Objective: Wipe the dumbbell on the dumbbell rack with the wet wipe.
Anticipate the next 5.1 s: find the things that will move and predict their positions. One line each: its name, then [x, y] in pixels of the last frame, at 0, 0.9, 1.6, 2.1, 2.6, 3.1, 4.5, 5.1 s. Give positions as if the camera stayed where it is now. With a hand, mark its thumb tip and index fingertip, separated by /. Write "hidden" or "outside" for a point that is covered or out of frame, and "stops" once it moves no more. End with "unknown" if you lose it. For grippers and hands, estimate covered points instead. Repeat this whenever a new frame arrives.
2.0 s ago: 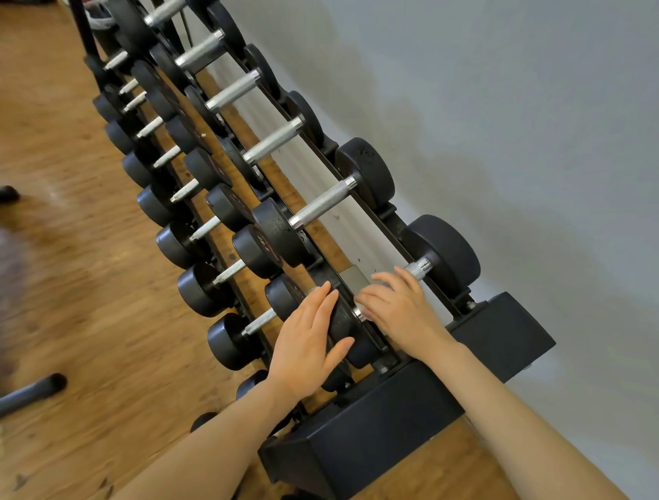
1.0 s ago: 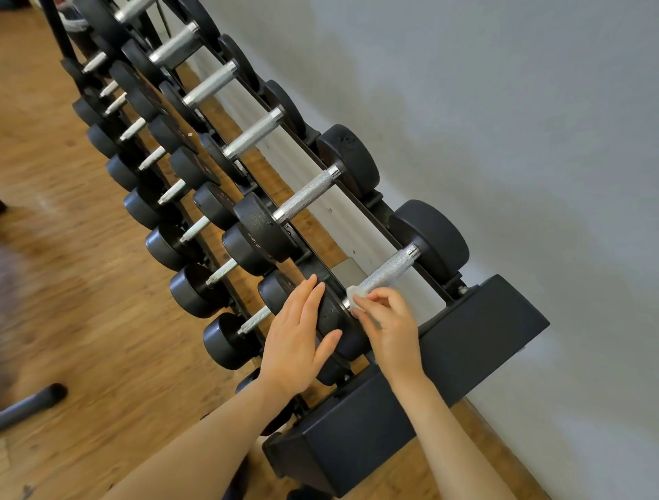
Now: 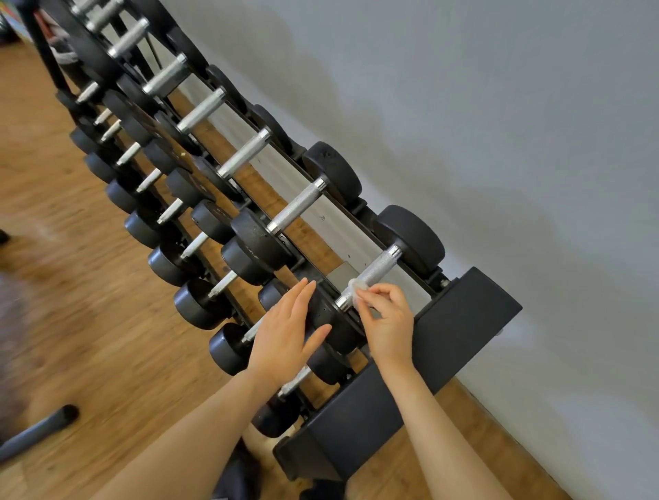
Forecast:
small white wet wipe: [357, 287] [302, 342] [237, 383] [238, 376] [290, 368] [311, 365] [307, 369] [307, 361]
left hand: [330, 321]/[311, 280] [253, 308]/[269, 276] [209, 331]/[229, 306] [229, 331]/[250, 318] [274, 315]/[286, 306] [284, 308]/[294, 298] stops
right hand: [356, 297]/[355, 287] [294, 356]/[301, 346] [229, 394]/[237, 383] [227, 384]/[237, 377] [285, 372]/[289, 368] [307, 368]/[308, 372] [305, 375]/[311, 369] [307, 372]/[309, 361]

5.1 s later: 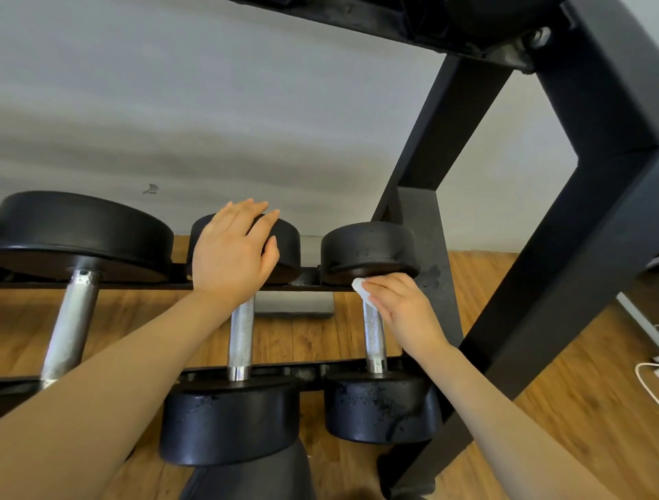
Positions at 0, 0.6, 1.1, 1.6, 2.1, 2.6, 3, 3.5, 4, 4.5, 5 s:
small white wet wipe: [361, 288] [356, 296] [356, 290] [357, 303] [358, 322] [363, 312] [368, 306] [368, 306] [375, 300] [377, 316] [382, 316]
right hand: [374, 302]/[366, 282] [368, 311]/[357, 299] [361, 306]/[357, 298] [364, 315]/[356, 303] [364, 331]/[356, 320] [374, 324]/[367, 309] [380, 317]/[369, 302] [382, 319]/[369, 296] [379, 309]/[372, 299] [379, 319]/[371, 309] [382, 322]/[378, 314]

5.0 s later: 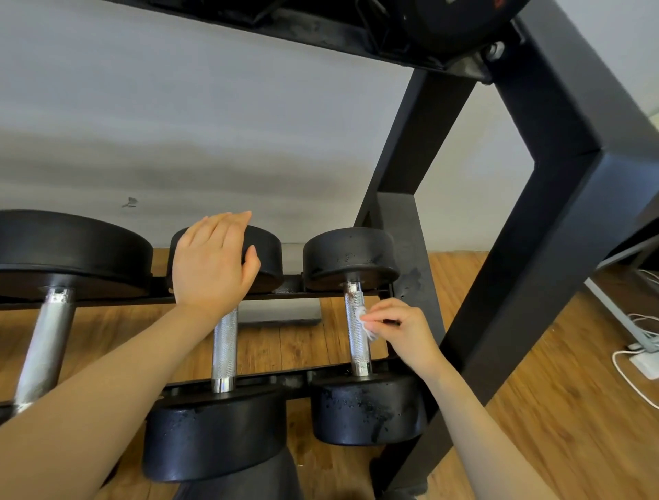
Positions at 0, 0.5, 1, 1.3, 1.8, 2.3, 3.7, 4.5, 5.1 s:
small white wet wipe: [364, 320] [363, 312] [362, 321] [362, 320] [366, 330] [365, 328] [370, 356] [353, 322] [349, 339]
right hand: [365, 326]/[361, 318] [367, 320]/[362, 316] [366, 331]/[358, 327] [367, 328]/[359, 322] [368, 334]/[362, 330] [369, 331]/[360, 319] [363, 353]/[364, 348] [357, 329]/[347, 320] [366, 348]/[347, 340]

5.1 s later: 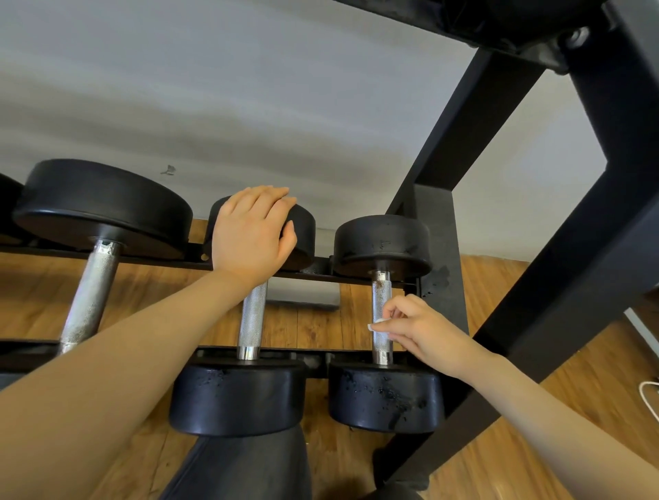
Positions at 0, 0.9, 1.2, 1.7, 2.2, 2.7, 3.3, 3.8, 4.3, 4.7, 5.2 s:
small white wet wipe: [373, 327] [373, 331] [371, 330] [373, 336] [376, 346] [380, 353] [383, 342] [386, 338] [383, 354] [380, 324] [282, 274]
left hand: [287, 216]/[286, 198] [287, 215]/[286, 198] [287, 216]/[286, 198] [287, 216]/[285, 197] [287, 215]/[286, 199] [287, 215]/[287, 200] [288, 214]/[287, 200] [287, 214]/[287, 200] [287, 215]/[287, 200] [288, 221]/[287, 202] [215, 260]/[221, 227]
right hand: [389, 338]/[371, 327] [387, 348]/[382, 344] [379, 343]/[379, 341] [377, 348]/[371, 346] [380, 356]/[370, 350] [386, 363]/[377, 357] [389, 351]/[381, 342] [388, 344]/[385, 340] [386, 355]/[382, 350] [381, 327]/[378, 328] [290, 278]/[285, 270]

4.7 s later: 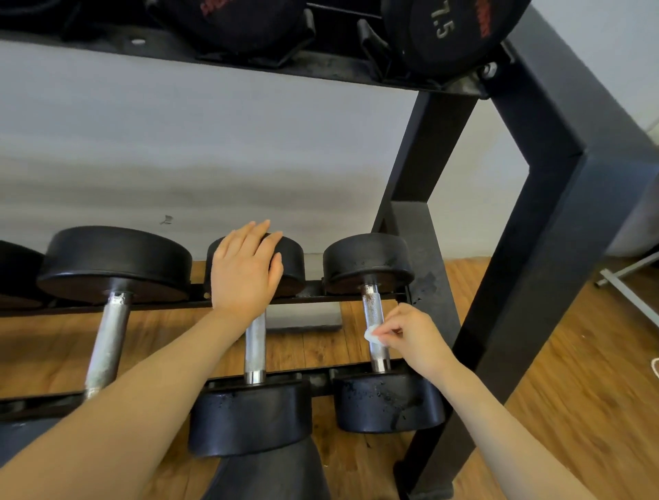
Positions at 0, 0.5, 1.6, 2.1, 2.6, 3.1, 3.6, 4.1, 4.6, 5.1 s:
small white wet wipe: [373, 334] [276, 300] [253, 304] [252, 300] [243, 307] [245, 299] [244, 319] [238, 320] [244, 308] [245, 314]
left hand: [275, 251]/[273, 235] [215, 296]/[217, 265] [145, 276]/[129, 241] [141, 278]/[130, 242] [142, 280]/[129, 242] [138, 277]/[130, 242] stops
right hand: [374, 336]/[371, 338] [284, 303]/[279, 295] [259, 314]/[255, 302] [255, 324]/[254, 292] [267, 350]/[248, 312] [265, 334]/[252, 303] [259, 339]/[241, 319] [243, 324]/[230, 308] [255, 324]/[246, 301] [256, 327]/[251, 306]

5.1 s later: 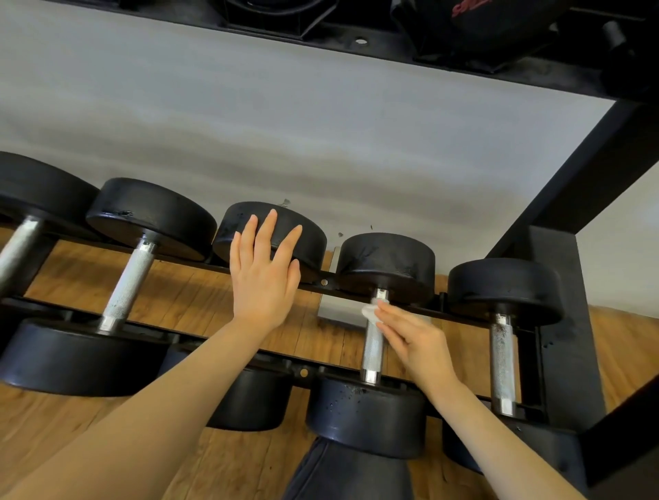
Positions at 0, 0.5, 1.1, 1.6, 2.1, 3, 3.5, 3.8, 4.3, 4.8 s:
small white wet wipe: [370, 312] [372, 315] [377, 308] [374, 331] [378, 338] [367, 322] [363, 332] [361, 331] [362, 342] [360, 355]
right hand: [380, 328]/[376, 306] [381, 332]/[379, 313] [386, 321]/[383, 305] [384, 341]/[379, 330] [386, 348]/[384, 337] [374, 329]/[369, 318] [370, 346]/[363, 333] [369, 341]/[360, 331] [364, 346]/[356, 340] [367, 362]/[356, 352]

